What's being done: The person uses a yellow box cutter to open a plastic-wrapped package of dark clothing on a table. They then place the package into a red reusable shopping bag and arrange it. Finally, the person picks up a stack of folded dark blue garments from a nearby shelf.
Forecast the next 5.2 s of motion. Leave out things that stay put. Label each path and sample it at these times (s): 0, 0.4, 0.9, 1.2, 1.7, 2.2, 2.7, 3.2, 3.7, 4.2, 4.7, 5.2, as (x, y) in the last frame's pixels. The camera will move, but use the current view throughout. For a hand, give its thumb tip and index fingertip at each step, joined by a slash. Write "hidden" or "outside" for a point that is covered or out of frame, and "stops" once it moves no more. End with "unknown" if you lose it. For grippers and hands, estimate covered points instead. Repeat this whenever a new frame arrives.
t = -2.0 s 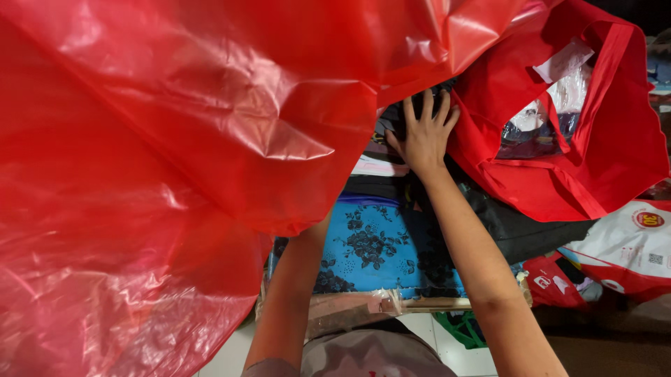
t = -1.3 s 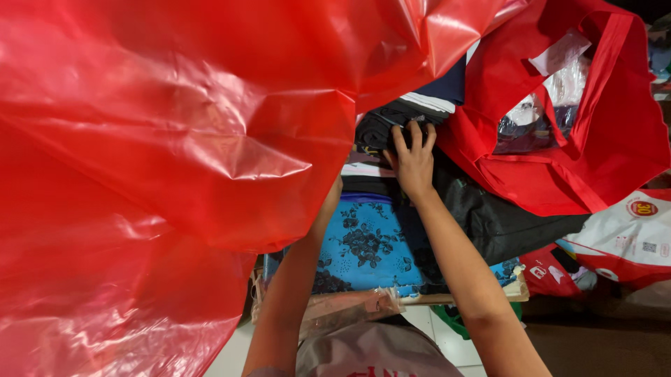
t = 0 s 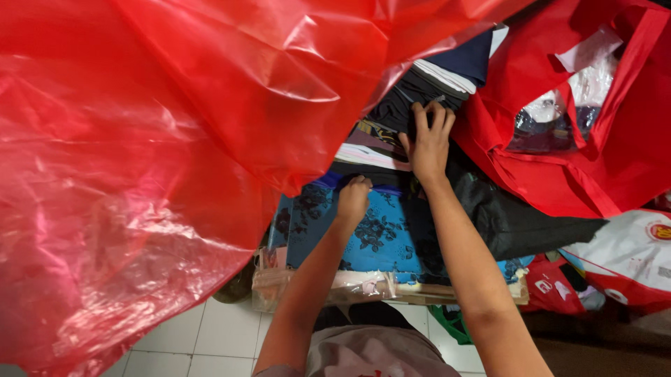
stack of folded clothes with navy top: (396, 105) (387, 109) (377, 130) (375, 148) (367, 184) (373, 193) (373, 200) (388, 195) (387, 195) (411, 185) (390, 189) (405, 187)
large red plastic bag: (168, 131) (168, 131) (168, 131) (168, 131) (168, 131) (168, 131) (168, 131) (168, 131) (168, 131) (168, 131) (168, 131) (105, 165)
left hand: (364, 193)/(369, 188) (364, 210)/(371, 202) (366, 241)/(373, 229) (358, 259)/(368, 250) (355, 299)/(364, 289) (412, 301)/(403, 281) (454, 174)/(442, 142) (478, 126)/(464, 104) (497, 98)/(479, 84) (480, 117)/(461, 114) (521, 116)/(520, 89) (289, 130)/(259, 110)
right hand: (403, 138)/(413, 105) (404, 155)/(416, 124) (408, 183)/(421, 154) (403, 209)/(414, 183) (395, 254)/(406, 234) (394, 250)/(407, 229) (398, 250)/(410, 231) (395, 253)/(405, 237) (394, 250)/(400, 239) (570, 105)/(547, 97) (463, 106)/(442, 102) (471, 111)/(452, 106)

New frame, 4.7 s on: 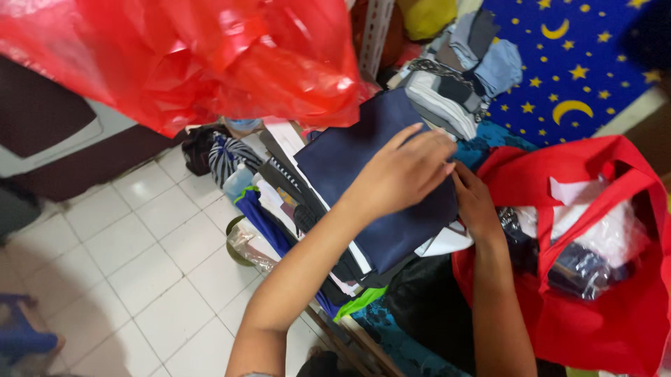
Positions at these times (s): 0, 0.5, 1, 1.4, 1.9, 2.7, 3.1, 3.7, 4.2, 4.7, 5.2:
stack of folded clothes with navy top: (362, 204) (363, 199) (374, 197) (367, 198) (367, 188) (374, 194) (371, 195) (377, 192) (367, 183) (374, 177) (380, 175)
large red plastic bag: (204, 52) (188, 57) (253, 3) (262, 24) (264, 112) stops
left hand: (447, 169)/(453, 147) (285, 91)/(272, 68) (368, 44)/(370, 8) (362, 76)/(368, 56) (321, 207)/(317, 186) (338, 251)/(336, 222) (366, 295)/(365, 279) (364, 272)/(373, 270) (354, 266)/(361, 265) (369, 260)/(376, 260) (307, 208)/(343, 204)
right hand: (453, 171)/(442, 163) (443, 168)/(436, 161) (444, 166)/(442, 159) (444, 168)/(446, 163) (446, 165)/(447, 163) (446, 154)/(450, 132) (452, 168)/(424, 158) (450, 158)/(430, 153) (420, 239)/(414, 170) (425, 250)/(406, 181) (435, 239)/(412, 174)

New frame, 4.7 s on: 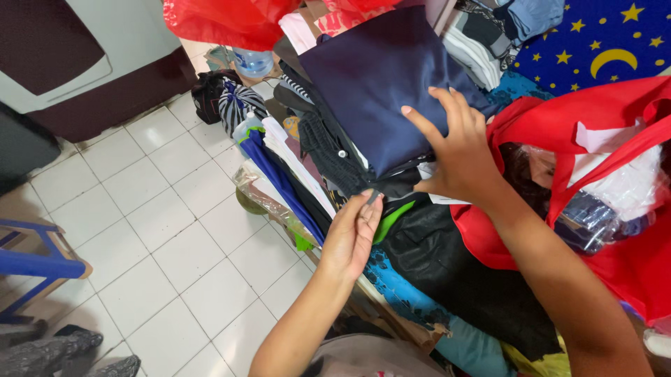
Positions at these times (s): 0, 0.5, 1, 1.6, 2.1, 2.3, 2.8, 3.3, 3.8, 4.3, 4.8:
stack of folded clothes with navy top: (372, 110) (378, 108) (386, 112) (390, 115) (380, 119) (376, 116) (370, 115) (357, 114) (354, 119) (356, 119) (362, 117)
red reusable shopping bag: (587, 188) (587, 188) (587, 188) (587, 188) (587, 188) (587, 188) (587, 188) (587, 188) (592, 194) (593, 177) (583, 163)
left hand: (362, 198)/(369, 198) (300, 137)/(339, 140) (353, 130)/(344, 123) (354, 131)/(344, 123) (348, 129)/(339, 126) (341, 131)/(336, 129) (328, 132)/(328, 130) (307, 138)/(312, 134) (302, 144)/(310, 138) (303, 146)/(308, 140) (307, 145)/(292, 142)
right hand: (419, 190)/(404, 112) (430, 179)/(411, 105) (408, 194)/(389, 128) (414, 230)/(409, 224) (452, 197)/(439, 184) (452, 201)/(438, 188) (482, 182)/(456, 168) (502, 150)/(445, 145) (507, 125)/(446, 129) (463, 83)/(438, 102) (438, 73)/(413, 92)

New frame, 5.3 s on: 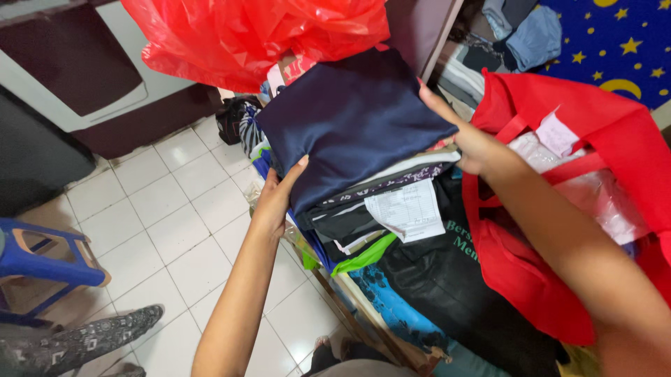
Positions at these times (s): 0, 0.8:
stack of folded clothes with navy top: (354, 136) (366, 121)
red reusable shopping bag: (571, 194) (554, 198)
left hand: (303, 161)/(293, 154) (309, 135)/(284, 117)
right hand: (434, 99)/(403, 113) (448, 116)/(444, 124)

